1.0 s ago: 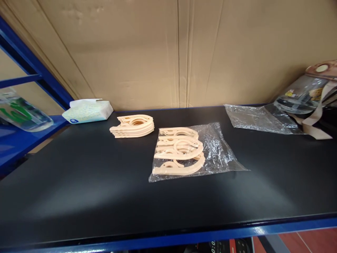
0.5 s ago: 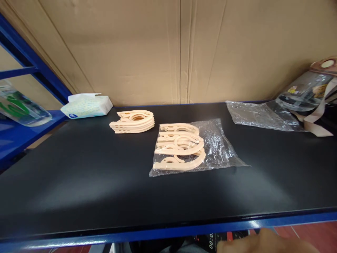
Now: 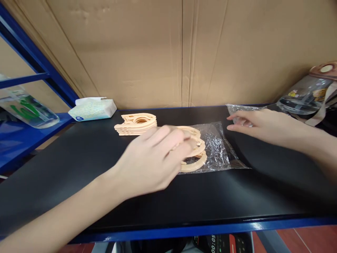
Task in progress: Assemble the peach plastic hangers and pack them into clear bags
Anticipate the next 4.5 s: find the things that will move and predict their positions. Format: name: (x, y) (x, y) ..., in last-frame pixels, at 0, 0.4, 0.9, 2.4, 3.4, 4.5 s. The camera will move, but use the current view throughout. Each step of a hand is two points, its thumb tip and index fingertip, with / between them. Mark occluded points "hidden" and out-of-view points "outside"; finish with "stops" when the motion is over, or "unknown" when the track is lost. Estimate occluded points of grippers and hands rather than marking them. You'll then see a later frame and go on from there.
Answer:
clear bag filled with peach hangers: (193, 150) (193, 150) (194, 151) (186, 148) (189, 114) (194, 113)
empty clear plastic bag: (255, 112) (255, 112) (255, 112) (255, 112) (262, 116) (209, 167)
left hand: (183, 155)/(190, 145) (214, 174)/(209, 146) (204, 164)/(214, 150) (198, 158)/(206, 152) (191, 123)/(198, 117) (176, 150)/(184, 140)
right hand: (228, 125)/(229, 121) (214, 131)/(215, 135) (209, 120)/(209, 133) (198, 143)/(186, 129) (236, 124)/(246, 130) (215, 163)/(202, 161)

